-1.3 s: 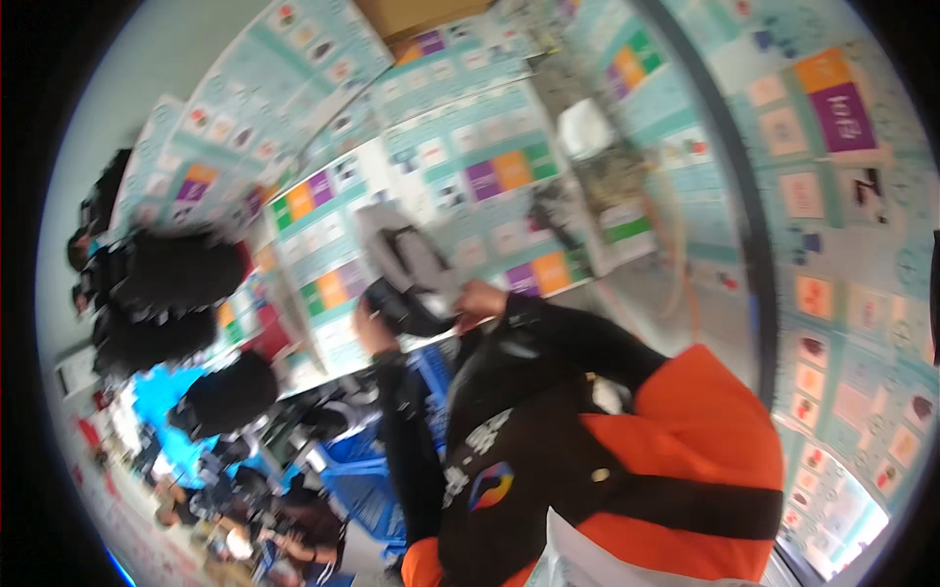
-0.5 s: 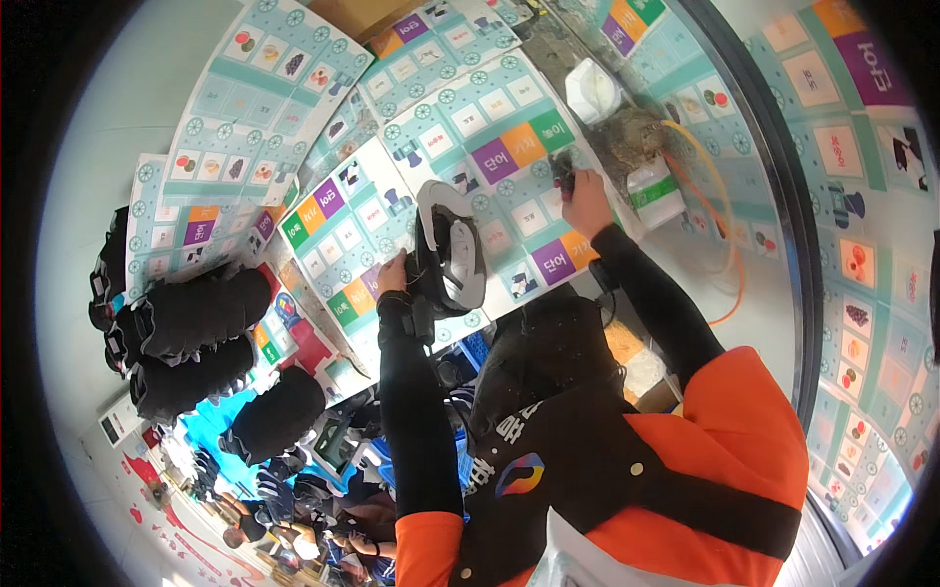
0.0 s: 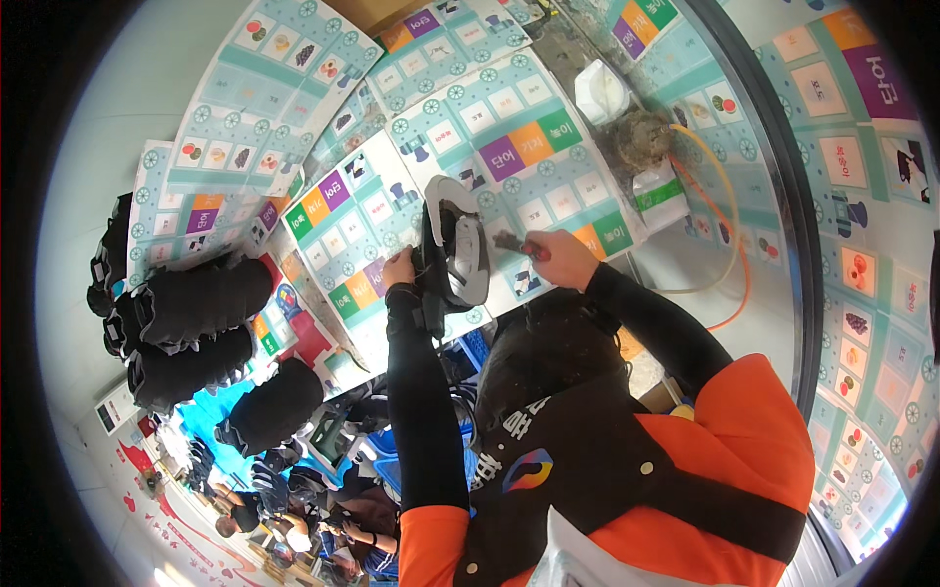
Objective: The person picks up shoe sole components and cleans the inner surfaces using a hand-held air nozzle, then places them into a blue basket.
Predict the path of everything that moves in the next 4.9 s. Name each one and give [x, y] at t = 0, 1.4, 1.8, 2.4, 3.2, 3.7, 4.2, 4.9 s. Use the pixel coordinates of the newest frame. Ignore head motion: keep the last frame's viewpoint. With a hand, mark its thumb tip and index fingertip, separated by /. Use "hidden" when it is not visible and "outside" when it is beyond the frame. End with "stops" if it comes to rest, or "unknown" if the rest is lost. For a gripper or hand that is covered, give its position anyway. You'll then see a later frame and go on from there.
black shoe upper with grey lining: [452, 247] [444, 257] [431, 218] [443, 219] [449, 249] [436, 246] [436, 265] [439, 261]
air nozzle gun with hose: [521, 247] [516, 282] [516, 225] [508, 217] [521, 227] [505, 231] [492, 232] [497, 261]
left hand: [412, 248]/[405, 253] [399, 263]/[405, 263] [396, 245]/[398, 236] [396, 238]/[394, 228] [406, 226]/[405, 238] [390, 228]/[389, 231] [390, 250]/[389, 250] [394, 249]/[393, 249]
right hand: [539, 263]/[531, 254] [537, 288]/[528, 277] [534, 241]/[525, 233] [526, 227]/[517, 220] [538, 237]/[531, 233] [522, 238]/[513, 232] [508, 242]/[505, 240] [513, 268]/[499, 258]

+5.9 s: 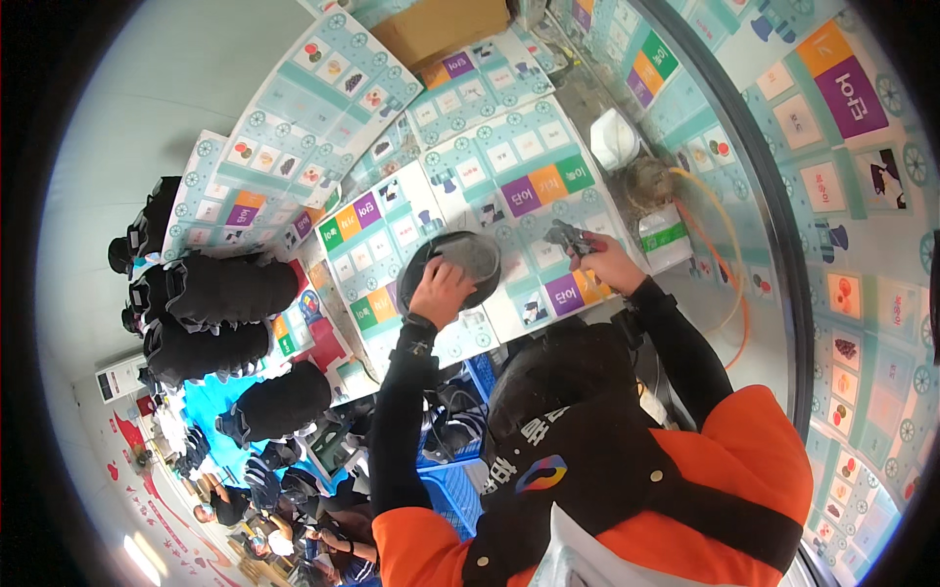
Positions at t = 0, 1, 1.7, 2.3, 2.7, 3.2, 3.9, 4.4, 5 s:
black shoe upper with grey lining: [458, 267] [432, 228] [424, 226] [440, 200] [440, 212] [440, 240] [418, 246] [463, 257] [463, 269]
air nozzle gun with hose: [571, 241] [519, 253] [518, 260] [524, 239] [527, 233] [523, 246] [542, 231] [594, 231] [594, 231]
left hand: [469, 284]/[466, 275] [482, 215]/[465, 216] [480, 217]/[464, 218] [474, 212]/[468, 204] [477, 226]/[470, 217] [468, 265]/[458, 255] [432, 254]/[423, 256] [414, 291]/[405, 279] [405, 301]/[396, 284]
right hand: [581, 264]/[573, 252] [535, 266]/[528, 259] [535, 271]/[529, 264] [539, 251]/[535, 245] [538, 246]/[537, 245] [534, 259]/[537, 256] [545, 255]/[547, 246] [507, 247]/[516, 240] [483, 220]/[495, 230]

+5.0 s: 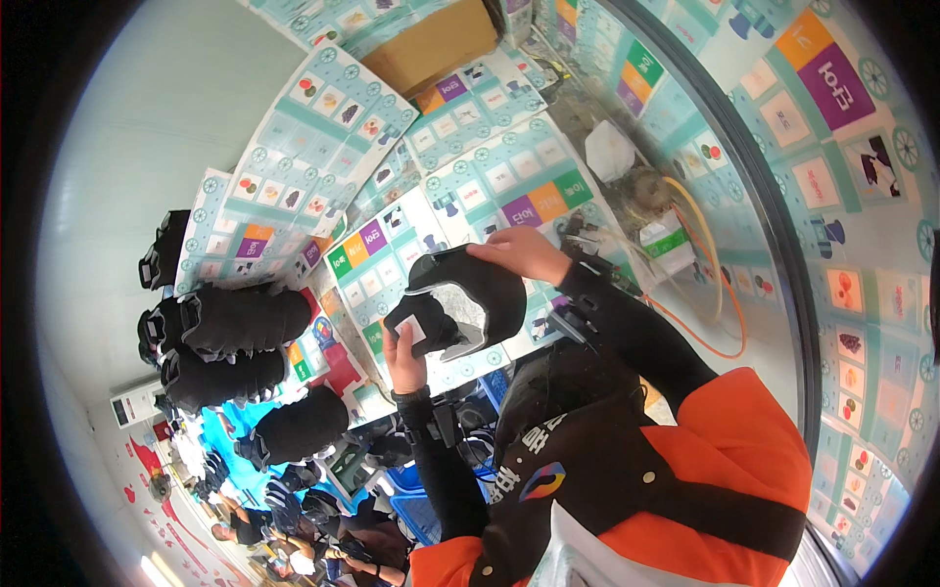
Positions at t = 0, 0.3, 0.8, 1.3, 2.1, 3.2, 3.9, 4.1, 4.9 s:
black shoe upper with grey lining: [463, 296] [458, 296] [443, 258] [449, 257] [449, 261] [445, 259] [447, 250] [447, 253] [451, 262]
air nozzle gun with hose: [585, 245] [564, 241] [570, 232] [539, 252] [545, 272] [573, 237] [568, 257] stops
left hand: [410, 331]/[399, 315] [395, 312]/[397, 303] [400, 270]/[407, 270] [410, 261]/[414, 262] [411, 266]/[414, 265] [399, 267]/[404, 261] [400, 258]/[400, 250] [403, 254]/[400, 246] [416, 261]/[412, 255]
right hand: [477, 248]/[491, 255] [561, 247]/[571, 231] [574, 247]/[580, 229] [546, 271]/[539, 253] [560, 279]/[549, 268] [584, 254]/[571, 238] [581, 260]/[575, 253] [577, 262]/[571, 254] [579, 268]/[564, 255]

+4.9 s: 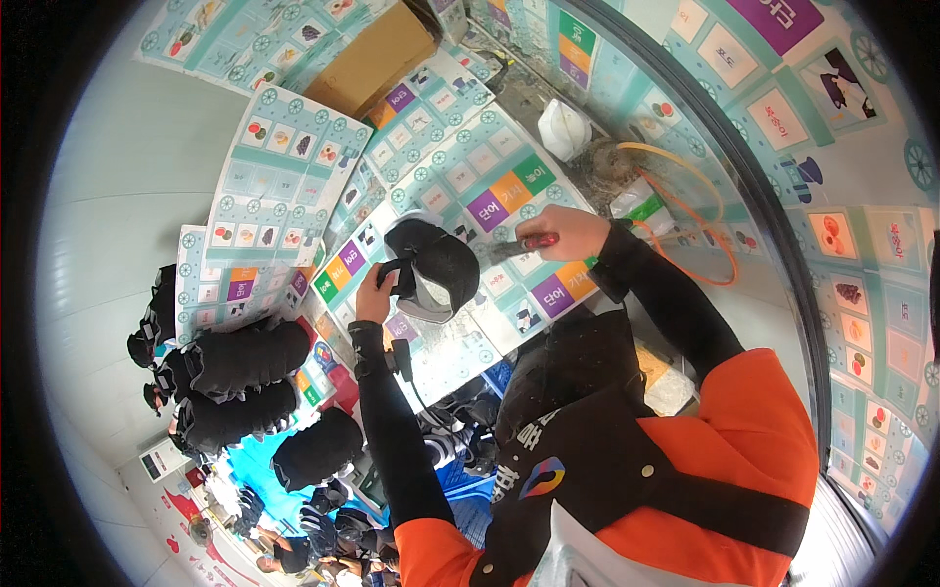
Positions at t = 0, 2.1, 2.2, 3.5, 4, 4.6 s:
black shoe upper with grey lining: [432, 266] [432, 264] [429, 265] [313, 471] stops
air nozzle gun with hose: [521, 245] [532, 277] [527, 277] [490, 271] [431, 360] [452, 297]
left hand: [393, 272]/[389, 267] [386, 277]/[391, 275] [384, 284]/[389, 281] [339, 460]/[333, 454] [404, 408]/[385, 398] [434, 355]/[403, 329]
right hand: [545, 254]/[528, 243] [553, 282]/[542, 275] [547, 285]/[537, 278] [503, 288]/[493, 275] [434, 370]/[424, 353] [471, 310]/[460, 297]

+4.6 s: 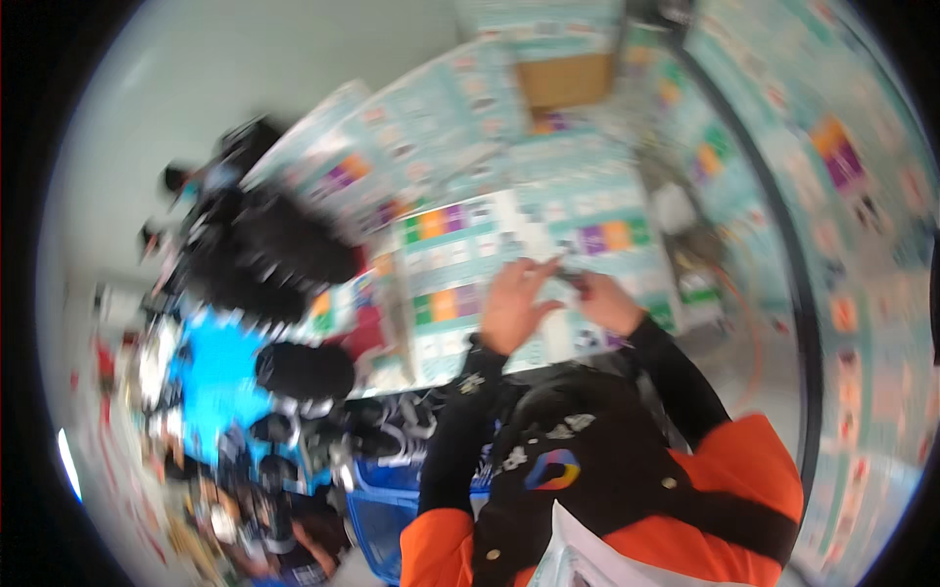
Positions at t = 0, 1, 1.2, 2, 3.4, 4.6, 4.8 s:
air nozzle gun with hose: [570, 277] hidden hidden hidden hidden [642, 267] [649, 272]
black shoe upper with grey lining: hidden [237, 349] [267, 375] [420, 367] [463, 324] [523, 290] [534, 291]
left hand: [557, 303]/[554, 267] [218, 371]/[211, 366] [249, 376]/[242, 365] [393, 372]/[391, 371] [399, 329]/[394, 310] [491, 271]/[481, 270] [493, 269]/[491, 273]
right hand: [581, 294]/[574, 281] [520, 282]/[511, 258] [405, 333]/[369, 303] [431, 339]/[424, 323] [480, 269]/[465, 260] [642, 287]/[649, 277] [655, 291]/[660, 276]

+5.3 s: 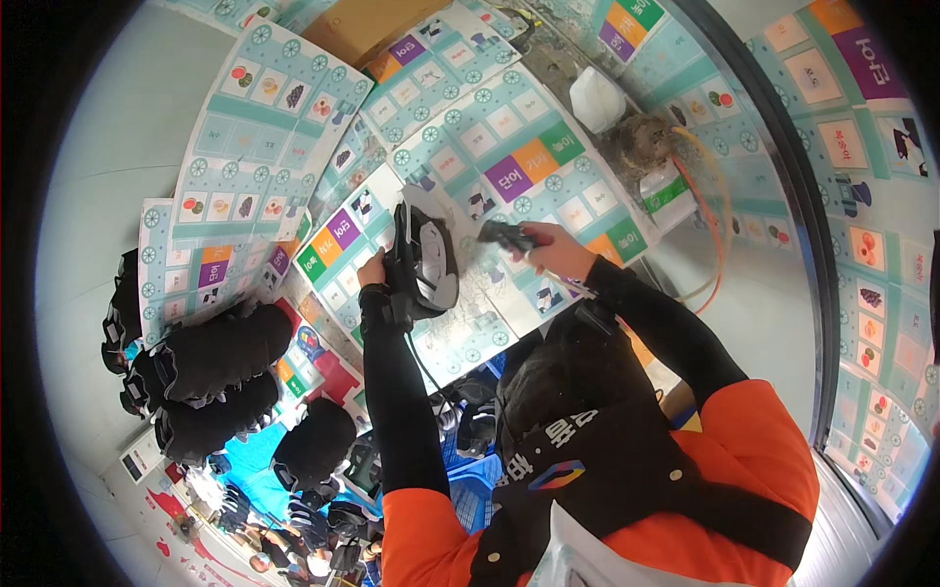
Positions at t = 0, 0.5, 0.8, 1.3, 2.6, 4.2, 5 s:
air nozzle gun with hose: [508, 238] [487, 267] [469, 268] [462, 253] [485, 277] [472, 268] [475, 277]
black shoe upper with grey lining: [423, 257] [426, 255] [415, 262] [412, 262] [428, 259] [422, 279] [423, 299]
left hand: [384, 252]/[386, 248] [391, 254]/[390, 246] [384, 256]/[386, 251] [375, 260]/[379, 255] [392, 264]/[386, 260] [385, 297]/[377, 279] [385, 288]/[378, 285]
right hand: [531, 256]/[514, 239] [509, 274]/[500, 266] [496, 270]/[487, 259] [481, 266]/[474, 254] [505, 286]/[501, 278] [489, 275]/[483, 267] [493, 286]/[484, 278]

